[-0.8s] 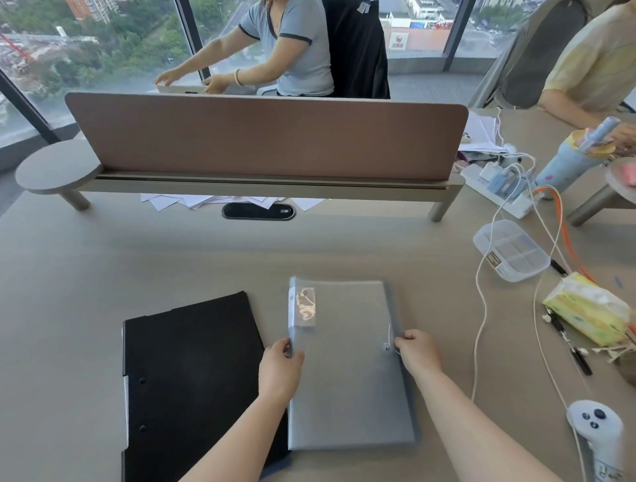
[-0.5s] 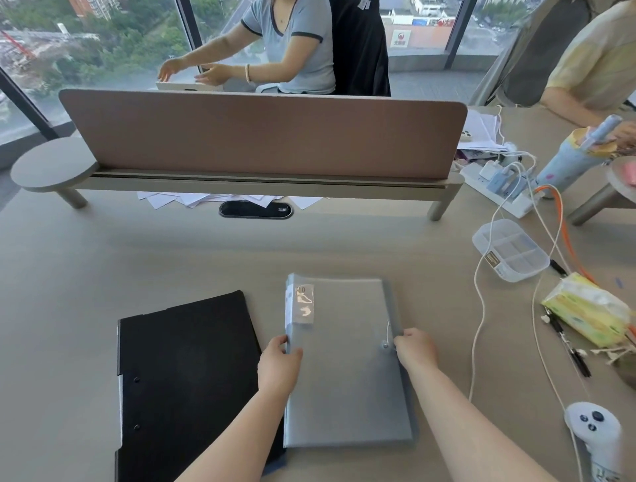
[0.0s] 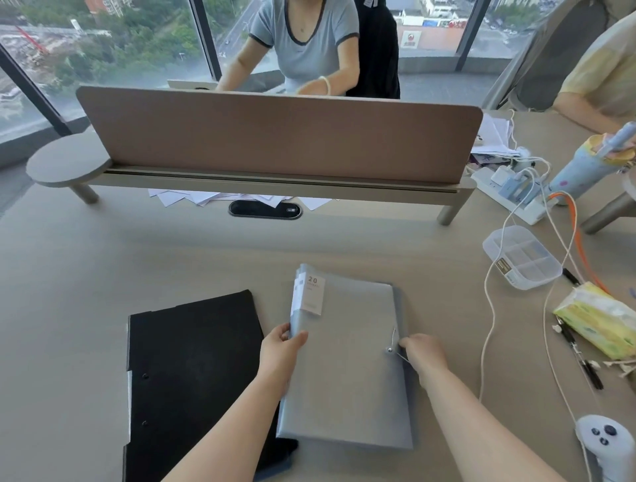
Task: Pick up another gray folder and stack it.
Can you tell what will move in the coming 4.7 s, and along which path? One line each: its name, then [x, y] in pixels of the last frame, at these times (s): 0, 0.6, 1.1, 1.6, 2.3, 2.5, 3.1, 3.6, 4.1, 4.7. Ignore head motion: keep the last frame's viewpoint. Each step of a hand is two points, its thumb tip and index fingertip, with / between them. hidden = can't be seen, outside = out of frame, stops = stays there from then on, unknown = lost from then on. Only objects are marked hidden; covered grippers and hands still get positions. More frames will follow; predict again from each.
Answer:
translucent gray folder: [348, 358] [245, 356] [206, 382] [205, 388] [206, 387] [212, 384] [217, 364] [105, 323] [28, 302] [30, 278]
black folder: [197, 378] [197, 378] [197, 378] [197, 378] outside [245, 481] [158, 472] [32, 421] [28, 392] [22, 354]
blue folder: [276, 468] [276, 468] [276, 468] [276, 468] outside outside hidden hidden [25, 400] [29, 361]
left hand: [306, 337]/[305, 328] [191, 347]/[187, 336] [139, 386]/[149, 384] [146, 383]/[135, 381] [156, 375]/[165, 388] [162, 372]/[168, 385] [169, 353]/[172, 365] [41, 309]/[55, 320] outside outside
right hand: [405, 352]/[407, 354] [306, 326]/[305, 331] [259, 351]/[260, 351] [260, 351]/[256, 356] [263, 347]/[261, 350] [270, 346]/[268, 346] [279, 335]/[271, 331] [172, 308]/[167, 302] [96, 283]/[91, 278] [92, 260]/[85, 256]

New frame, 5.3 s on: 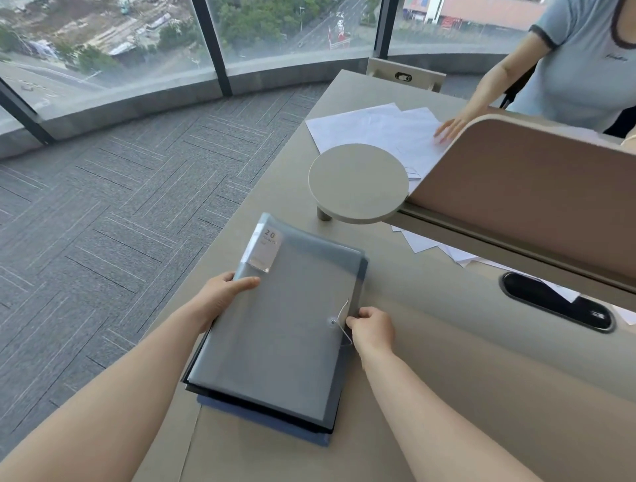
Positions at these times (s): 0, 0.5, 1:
left hand: [258, 282]/[257, 282] [260, 283]/[259, 285] [260, 281]/[234, 260]

